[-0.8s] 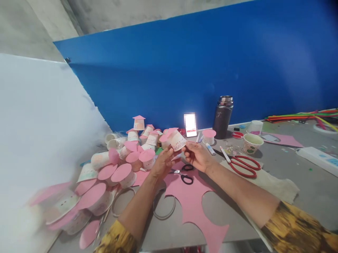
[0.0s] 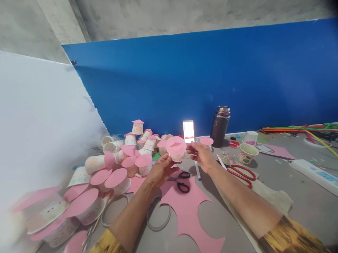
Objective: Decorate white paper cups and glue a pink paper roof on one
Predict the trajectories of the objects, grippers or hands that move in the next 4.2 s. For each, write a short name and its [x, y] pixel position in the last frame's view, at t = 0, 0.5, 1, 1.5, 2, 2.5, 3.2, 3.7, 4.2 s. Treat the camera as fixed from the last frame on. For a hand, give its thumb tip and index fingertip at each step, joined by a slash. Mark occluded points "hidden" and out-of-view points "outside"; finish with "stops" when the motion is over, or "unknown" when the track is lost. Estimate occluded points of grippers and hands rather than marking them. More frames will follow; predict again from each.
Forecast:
decorated paper cup with pink roof: [176, 149] [182, 161] [184, 167] [184, 168] [183, 169] [183, 169] [176, 149] [178, 148] [176, 151]
left hand: [172, 156]/[175, 155] [175, 159]/[178, 161] [178, 163]/[183, 163] [180, 166]/[183, 166] [180, 166]/[184, 165] [180, 166]/[184, 165] [171, 154]/[170, 154] [170, 152]/[168, 156] [169, 153]/[168, 157]
right hand: [188, 142]/[187, 146] [190, 162]/[181, 142] [186, 175]/[177, 158] [185, 177]/[176, 161] [186, 170]/[177, 159] [186, 169]/[178, 159] [182, 155]/[183, 155] stops

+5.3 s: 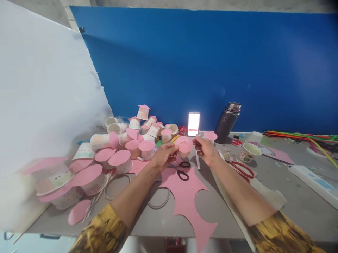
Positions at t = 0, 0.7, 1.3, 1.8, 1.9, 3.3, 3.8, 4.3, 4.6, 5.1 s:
decorated paper cup with pink roof: [184, 147] [188, 153] [187, 155] [187, 154] [186, 150] [179, 144] [180, 143] stops
left hand: [181, 146]/[176, 151] [186, 153]/[180, 157] [186, 153]/[180, 158] [186, 155]/[180, 158] [184, 151]/[179, 154] [178, 143]/[175, 133] stops
right hand: [192, 137]/[193, 142] [188, 144]/[192, 146] [188, 144]/[193, 147] [188, 143]/[194, 147] [190, 140]/[193, 144] [185, 142]/[186, 146] stops

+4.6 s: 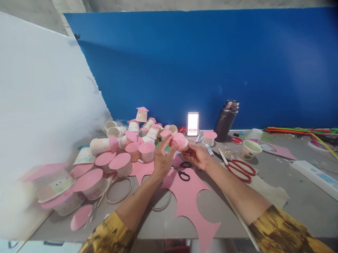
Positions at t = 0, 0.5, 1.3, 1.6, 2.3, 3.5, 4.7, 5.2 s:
decorated paper cup with pink roof: [180, 142] [179, 142] [180, 144] [183, 145] [184, 146] [181, 146] stops
left hand: [176, 144]/[174, 136] [176, 145]/[174, 137] [173, 140]/[171, 139] [177, 143]/[173, 146] [182, 149]/[178, 149] [180, 147]/[173, 149] [181, 148]/[180, 137] [186, 153]/[179, 134]
right hand: [186, 144]/[185, 145] [186, 144]/[184, 145] [186, 143]/[185, 145] [188, 142]/[188, 145] [190, 141]/[192, 147] [188, 147]/[188, 149] stops

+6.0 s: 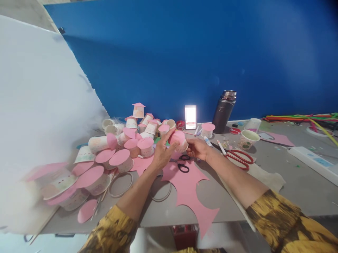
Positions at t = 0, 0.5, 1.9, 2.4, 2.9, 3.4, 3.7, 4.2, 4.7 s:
decorated paper cup with pink roof: [179, 141] [179, 140] [175, 134] [179, 134] [181, 135] [183, 139] stops
left hand: [178, 141]/[176, 129] [175, 138]/[170, 126] [170, 136]/[165, 129] [179, 143]/[173, 131] [175, 140]/[173, 143] [175, 141]/[174, 143] [176, 141]/[176, 142] [175, 140]/[174, 143] [175, 141]/[174, 144]

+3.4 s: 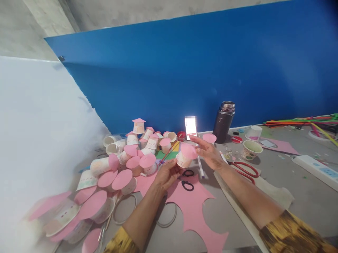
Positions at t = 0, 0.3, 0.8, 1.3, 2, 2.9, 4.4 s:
decorated paper cup with pink roof: [186, 155] [186, 157] [185, 156] [185, 156] [178, 150] [46, 170] hidden
left hand: [179, 159]/[177, 161] [179, 160]/[179, 160] [178, 158]/[178, 160] [179, 159]/[177, 162] [173, 155]/[172, 156] [63, 174]/[59, 178] [116, 144]/[112, 140]
right hand: [195, 149]/[190, 139] [190, 156]/[186, 145] [188, 155]/[186, 144] [187, 154]/[185, 143] [193, 145]/[191, 143] [189, 155]/[190, 155] [188, 160]/[188, 163]

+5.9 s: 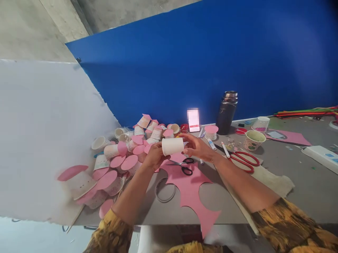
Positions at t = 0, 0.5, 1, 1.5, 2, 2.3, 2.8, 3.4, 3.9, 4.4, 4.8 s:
plain white paper cup: [173, 146] [179, 140] [173, 144] [177, 148] [179, 151] [180, 151] [181, 148] [192, 155] [184, 155] [183, 156] [180, 153]
white marker with red tip: [226, 150] [226, 150] [226, 150] [226, 150] [226, 150] [226, 150] [226, 150] [226, 150] [226, 149] [222, 132] [206, 140]
left hand: [173, 148]/[173, 143] [171, 145]/[169, 137] [168, 143]/[169, 146] [174, 150]/[173, 154] [176, 149]/[175, 153] [176, 147]/[175, 147] [176, 148]/[174, 148] [187, 158]/[183, 150] [184, 153]/[187, 150] [179, 149]/[184, 150] [175, 149]/[182, 148]
right hand: [183, 151]/[178, 138] [183, 147]/[184, 136] [187, 144]/[184, 132] [205, 152]/[203, 154] [203, 154]/[199, 157] [204, 154]/[199, 156] [204, 157]/[199, 160] [195, 155]/[193, 147] [230, 143]/[223, 143] [221, 136]/[222, 136] [203, 143]/[205, 142]

